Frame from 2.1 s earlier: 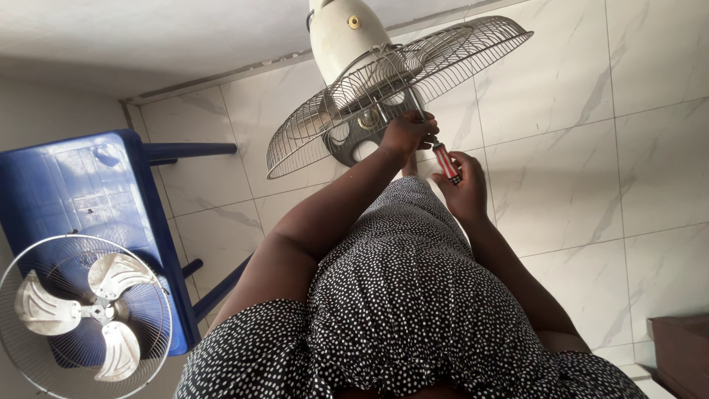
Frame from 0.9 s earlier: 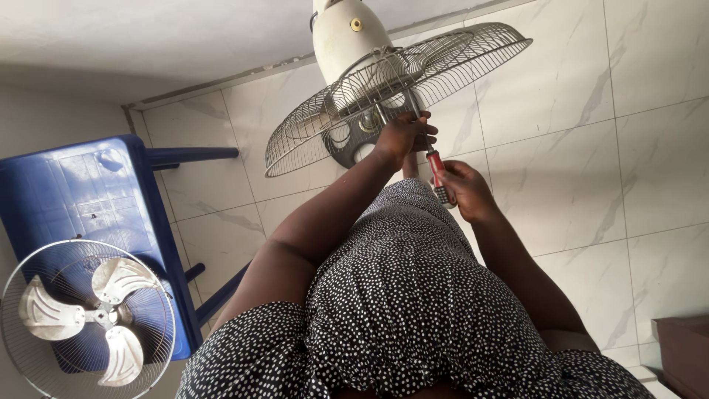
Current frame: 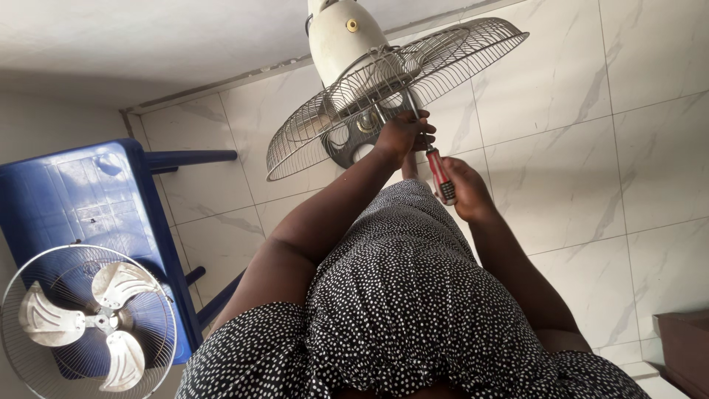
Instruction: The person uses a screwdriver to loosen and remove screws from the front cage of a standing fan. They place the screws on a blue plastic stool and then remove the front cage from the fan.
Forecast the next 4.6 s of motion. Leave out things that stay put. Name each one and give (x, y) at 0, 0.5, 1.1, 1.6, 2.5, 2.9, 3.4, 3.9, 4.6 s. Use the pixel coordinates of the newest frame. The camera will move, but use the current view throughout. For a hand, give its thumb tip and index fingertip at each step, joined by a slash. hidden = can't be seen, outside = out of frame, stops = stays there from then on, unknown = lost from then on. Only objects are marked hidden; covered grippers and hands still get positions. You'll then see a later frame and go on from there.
red-handled screwdriver: (433, 155) (433, 152) (434, 152) (437, 155) (452, 148) (464, 149) (475, 147) (477, 157) (448, 187)
small metal screw: hidden hidden hidden hidden hidden hidden hidden (426, 116) (386, 179)
left hand: (422, 119)/(427, 117) (423, 116)/(428, 113) (421, 113)/(427, 109) (424, 114)/(432, 110) (409, 93)/(419, 88) (419, 94)/(425, 90) (415, 101)/(425, 97) (419, 117)/(426, 113) (386, 186)/(391, 173)
right hand: (446, 158)/(433, 160) (433, 175)/(440, 163) (439, 173)/(442, 164) (452, 170)/(442, 167) (458, 174)/(459, 159) (483, 164)/(471, 161) (484, 171)/(480, 156) (494, 173)/(484, 162) (465, 195)/(453, 190)

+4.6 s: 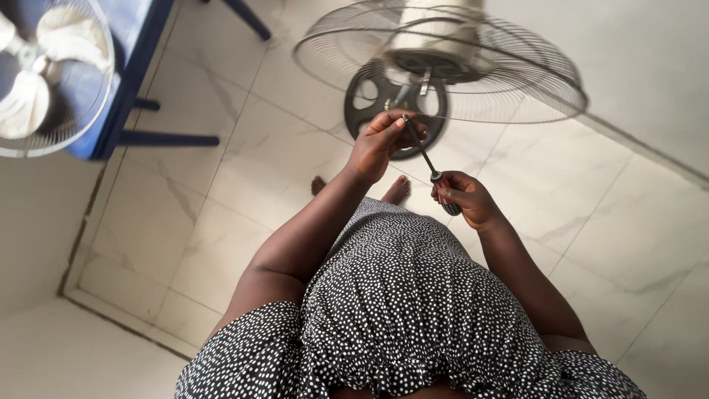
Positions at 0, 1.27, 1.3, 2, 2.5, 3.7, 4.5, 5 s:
red-handled screwdriver: (434, 174) (242, 269) (238, 272) (231, 219) (210, 154) (155, 128) (188, 104) (189, 104)
small metal screw: (404, 116) (131, 279) (125, 283) (175, 241) (189, 180) (123, 155) (169, 124) (164, 124)
left hand: (400, 122)/(411, 116) (149, 259)/(159, 254) (143, 264)/(153, 260) (202, 233)/(209, 222) (223, 179)/(228, 171) (159, 160)/(163, 150) (197, 150)/(195, 137) (197, 148)/(195, 136)
right hand: (442, 190)/(435, 180) (253, 276)/(256, 276) (249, 280)/(253, 280) (229, 243)/(230, 235) (206, 176)/(209, 172) (152, 154)/(156, 146) (190, 122)/(193, 116) (187, 123)/(188, 115)

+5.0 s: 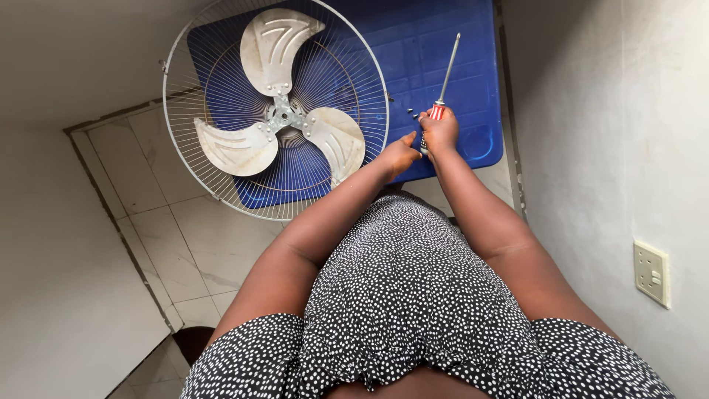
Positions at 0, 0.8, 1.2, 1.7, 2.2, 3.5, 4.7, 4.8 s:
red-handled screwdriver: (440, 102) (466, 119) (527, 122) (576, 176) (592, 287) (618, 360) (645, 310) (645, 302)
small metal screw: (415, 116) outside stops
left hand: (420, 156)/(414, 131) (428, 149)/(422, 124) (472, 133)/(469, 104) (538, 173)/(551, 134) (576, 266)/(586, 238) (643, 339)/(642, 317) (679, 275)/(674, 272) (680, 272)/(674, 269)
right hand: (420, 117)/(429, 110) (442, 130)/(450, 124) (497, 134)/(505, 123) (539, 189)/(558, 168) (563, 289)/(580, 275) (599, 362)/(604, 350) (632, 323)/(625, 313) (630, 317)/(625, 307)

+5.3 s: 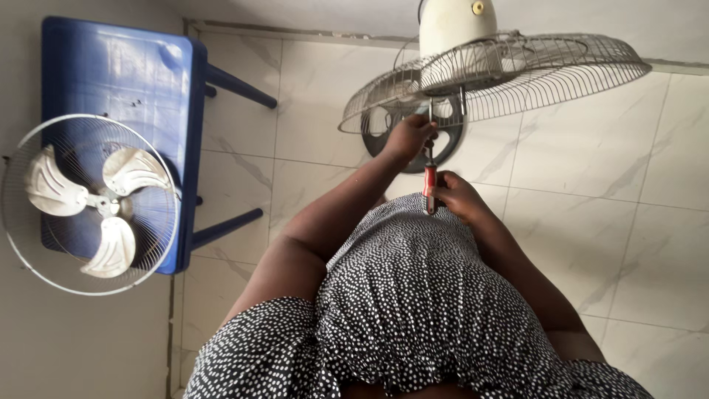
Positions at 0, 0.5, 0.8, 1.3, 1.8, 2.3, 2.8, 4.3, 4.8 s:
red-handled screwdriver: (430, 166) (427, 162) (428, 159) (426, 154) (424, 152) (425, 155) (425, 154) (422, 159) (426, 151)
left hand: (435, 124)/(435, 127) (428, 121)/(428, 124) (427, 113)/(428, 119) (429, 103)/(431, 107) (427, 99)/(426, 96) (431, 105)/(428, 99) (434, 104)/(428, 93) (437, 95)/(431, 103) (438, 93)/(436, 99)
right hand: (428, 188)/(427, 180) (428, 184)/(426, 177) (432, 177)/(423, 172) (428, 172)/(420, 171) (428, 169)/(416, 166) (426, 174)/(418, 172) (424, 172)/(418, 172) (411, 172)/(419, 154) (423, 161)/(417, 164)

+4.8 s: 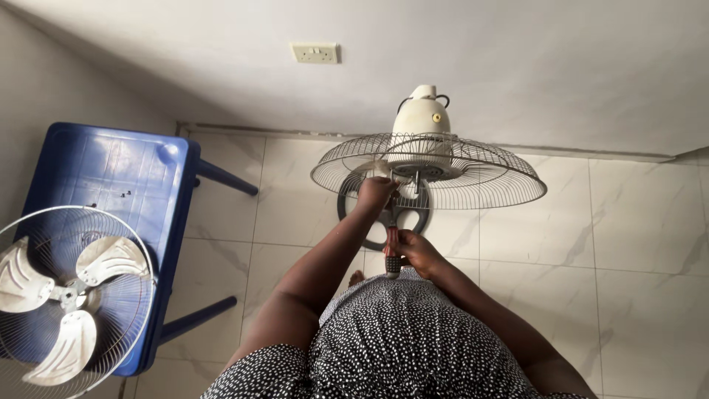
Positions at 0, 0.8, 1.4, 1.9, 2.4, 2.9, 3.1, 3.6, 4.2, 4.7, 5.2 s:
right hand: (390, 240)/(386, 242) (386, 243)/(385, 241) (390, 243)/(388, 242) (389, 243)/(385, 238) (398, 235)/(385, 234) (392, 235)/(381, 237) (386, 237)/(377, 233) (384, 233)/(378, 233) (376, 237)/(378, 234) stops

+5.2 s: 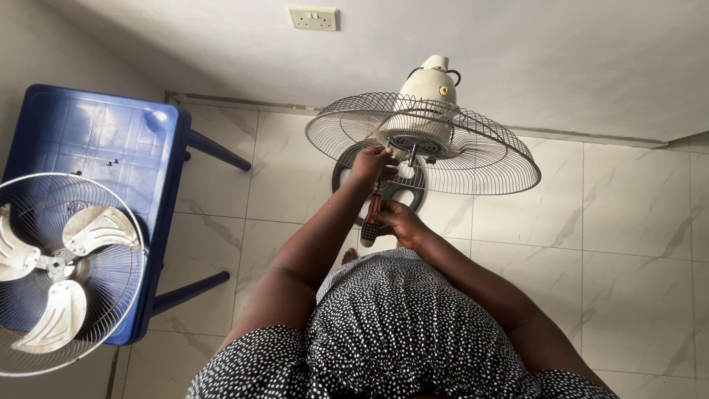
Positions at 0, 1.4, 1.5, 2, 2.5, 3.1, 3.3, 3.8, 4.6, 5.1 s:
left hand: (390, 147)/(394, 152) (388, 157)/(390, 162) (387, 156)/(391, 161) (387, 155)/(391, 161) (389, 159)/(390, 164) (392, 160)/(392, 164) (394, 163)/(389, 168) (393, 159)/(390, 162) (386, 154)/(388, 160) (378, 144)/(386, 149)

